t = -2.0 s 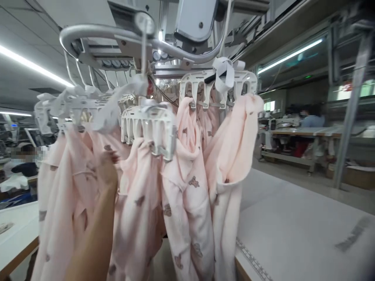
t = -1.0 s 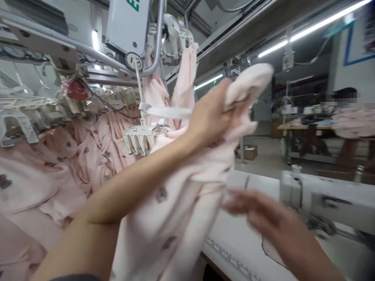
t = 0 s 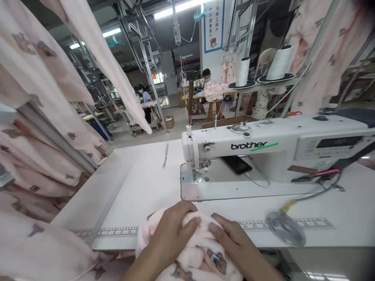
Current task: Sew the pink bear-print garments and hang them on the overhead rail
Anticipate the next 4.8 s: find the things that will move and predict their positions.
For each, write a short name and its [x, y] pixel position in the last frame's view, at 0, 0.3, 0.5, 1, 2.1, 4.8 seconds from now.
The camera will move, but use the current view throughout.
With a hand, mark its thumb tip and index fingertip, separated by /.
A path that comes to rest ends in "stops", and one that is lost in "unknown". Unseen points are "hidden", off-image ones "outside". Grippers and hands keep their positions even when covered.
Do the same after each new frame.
pink bear-print garment: [190, 254] [195, 258] [195, 259] [191, 252] [187, 243] [196, 236]
left hand: [197, 215]/[199, 216] [195, 218]/[199, 215] [194, 222]/[194, 210] [180, 222]/[185, 215] [181, 209]/[175, 192] [191, 174]/[191, 177]
right hand: [208, 222]/[213, 238] [207, 213]/[198, 207] [205, 220]/[204, 223] [189, 224]/[195, 231] [196, 213]/[200, 216] [201, 173]/[203, 179]

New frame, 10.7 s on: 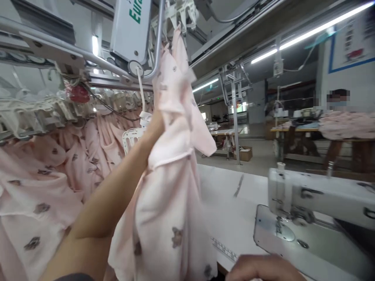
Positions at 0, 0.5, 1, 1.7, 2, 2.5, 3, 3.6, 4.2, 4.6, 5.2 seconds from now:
pink bear-print garment: hidden [220, 220] [273, 276] [279, 279] outside [270, 277] [274, 270] outside outside [279, 280] outside

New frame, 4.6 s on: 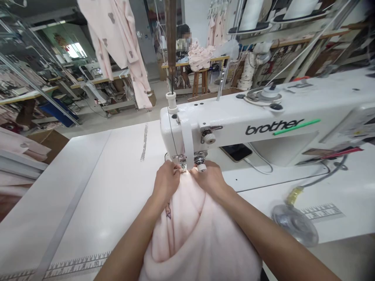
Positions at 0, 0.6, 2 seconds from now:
left hand: [177, 169]/[181, 170] [177, 166]/[179, 164] [178, 165]/[179, 160]
right hand: [196, 169]/[195, 171] [195, 165]/[193, 168] [197, 163]/[196, 162]

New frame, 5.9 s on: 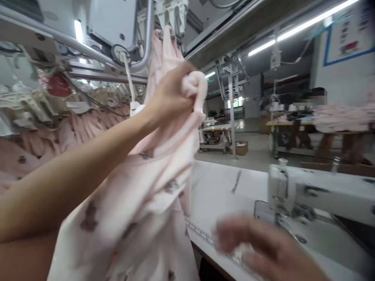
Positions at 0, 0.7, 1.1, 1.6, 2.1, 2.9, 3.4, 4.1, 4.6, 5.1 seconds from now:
pink bear-print garment: [141, 195] [273, 280] outside outside outside outside outside outside outside outside
left hand: [185, 81]/[194, 91] [277, 240]/[270, 249] [286, 256]/[285, 242] [283, 263]/[293, 254] [273, 247]/[275, 231] [279, 231]/[279, 238] [274, 219]/[277, 224] [274, 217]/[276, 220] [272, 215]/[275, 218] [271, 213]/[275, 215]
right hand: [232, 250]/[218, 232] [292, 252]/[285, 262] [304, 257]/[292, 252] [303, 261]/[305, 269] [307, 253]/[305, 267] [288, 234]/[291, 242] [291, 229]/[293, 232] [299, 231]/[295, 232] [300, 228]/[297, 231] [300, 228]/[297, 231]

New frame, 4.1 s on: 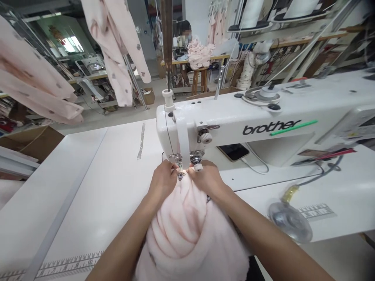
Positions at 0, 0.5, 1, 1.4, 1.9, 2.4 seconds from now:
left hand: [176, 169]/[178, 170] [174, 168]/[177, 168] [174, 166]/[177, 165] stops
right hand: [193, 168]/[191, 170] [193, 166]/[192, 169] [193, 165]/[192, 167] [192, 164]/[191, 166] [191, 164]/[191, 166] [194, 162]/[194, 161]

